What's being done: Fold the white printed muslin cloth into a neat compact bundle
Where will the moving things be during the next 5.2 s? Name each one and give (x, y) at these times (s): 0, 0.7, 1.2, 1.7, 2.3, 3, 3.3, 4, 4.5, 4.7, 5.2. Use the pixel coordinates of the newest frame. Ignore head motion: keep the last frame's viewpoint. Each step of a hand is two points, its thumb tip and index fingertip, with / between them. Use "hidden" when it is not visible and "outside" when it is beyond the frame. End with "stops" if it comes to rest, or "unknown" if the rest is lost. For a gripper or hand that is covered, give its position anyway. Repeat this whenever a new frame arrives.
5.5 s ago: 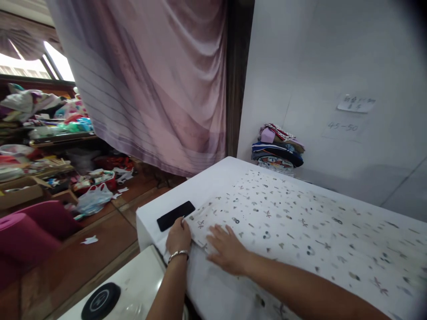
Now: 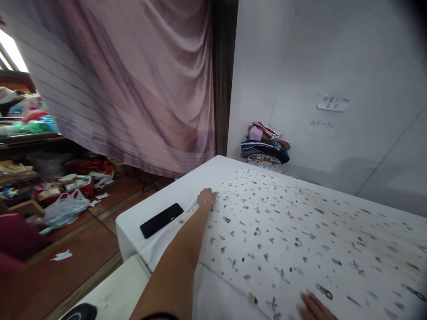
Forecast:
white printed muslin cloth: (322, 236) (322, 236) (318, 237) (310, 241) (311, 224) (317, 225) (317, 229) (317, 236) (327, 242) (329, 244) (336, 253)
left hand: (215, 192)/(212, 193) (212, 194)/(209, 194) (195, 209)/(194, 209) unknown

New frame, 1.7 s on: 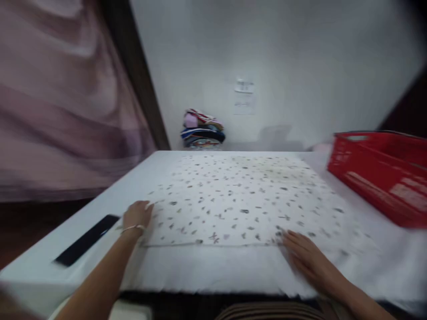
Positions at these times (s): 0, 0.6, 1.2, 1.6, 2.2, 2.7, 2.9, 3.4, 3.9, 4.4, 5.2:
white printed muslin cloth: (235, 189) (232, 178) (236, 177) (237, 180) (238, 184) (241, 184) (242, 185) (248, 189) (253, 191) (253, 191) (247, 187)
right hand: (294, 258)/(282, 241) (403, 254)/(389, 247) (374, 245)/(377, 248) (371, 244)/(375, 249) (387, 242)/(390, 242) (339, 239)/(332, 237) (311, 245)/(304, 243) (314, 248)/(312, 252) (282, 255)/(276, 249) (251, 250)/(248, 252) (245, 253)/(243, 255)

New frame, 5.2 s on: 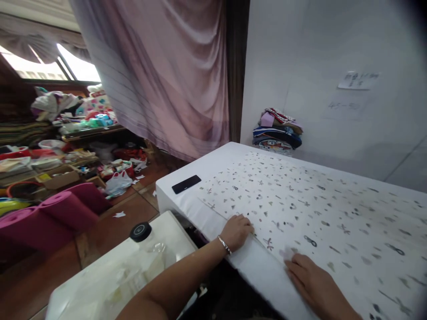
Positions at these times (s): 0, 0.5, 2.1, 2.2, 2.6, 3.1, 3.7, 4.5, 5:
white printed muslin cloth: (319, 204) (313, 203) (312, 202) (313, 202) (315, 204) (316, 204) (321, 204) (329, 208) (327, 209)
left hand: (251, 232)/(253, 233) (227, 216)/(229, 217) unknown
right hand: (290, 271)/(286, 271) (280, 262)/(273, 256) (281, 264)/(274, 255) (281, 264)/(274, 255) (280, 261)/(272, 254) (276, 256)/(268, 251) (274, 256)/(271, 253) (272, 239)/(265, 240) (269, 249)/(266, 251)

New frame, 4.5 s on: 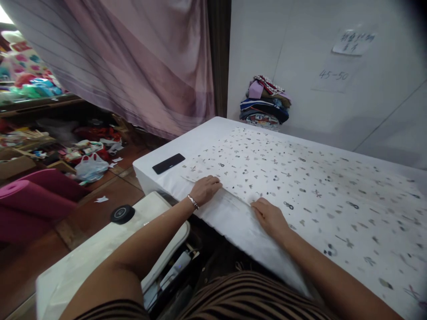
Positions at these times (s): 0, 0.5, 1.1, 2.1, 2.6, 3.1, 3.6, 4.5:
white printed muslin cloth: (307, 177) (305, 178) (303, 176) (295, 174) (292, 172) (292, 169) (283, 164) (273, 158)
left hand: (219, 186)/(221, 188) (218, 193)/(219, 194) (220, 194)/(221, 194) (179, 175)/(180, 174) (179, 171)/(177, 171) (176, 166)/(176, 167) stops
right hand: (255, 208)/(248, 209) (251, 216)/(249, 218) (260, 219)/(247, 218) (243, 213)/(235, 210) (236, 209)/(233, 208) (234, 206)/(234, 210) (227, 187)/(226, 194) (195, 159)/(197, 153)

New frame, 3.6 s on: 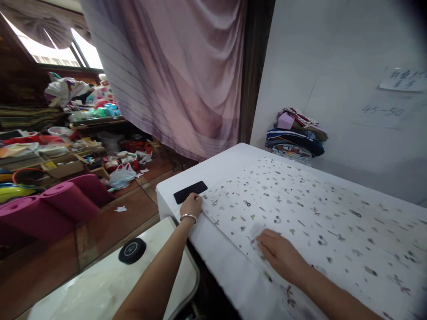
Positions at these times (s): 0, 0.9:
white printed muslin cloth: (344, 227) (322, 211)
right hand: (260, 245)/(257, 252) (220, 192)/(222, 184)

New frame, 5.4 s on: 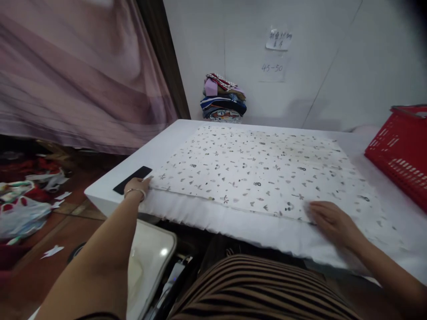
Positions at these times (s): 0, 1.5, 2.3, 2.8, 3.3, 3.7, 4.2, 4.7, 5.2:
white printed muslin cloth: (262, 164) (263, 163) (261, 160) (260, 159) (260, 159) (258, 158) (256, 158) stops
right hand: (312, 214)/(306, 209) (239, 204)/(236, 208) (240, 208)/(236, 210) (240, 209)/(231, 211) (238, 211)/(234, 214) (238, 210)/(233, 212) (225, 205)/(221, 209) (220, 206)/(216, 210) (218, 207)/(213, 208)

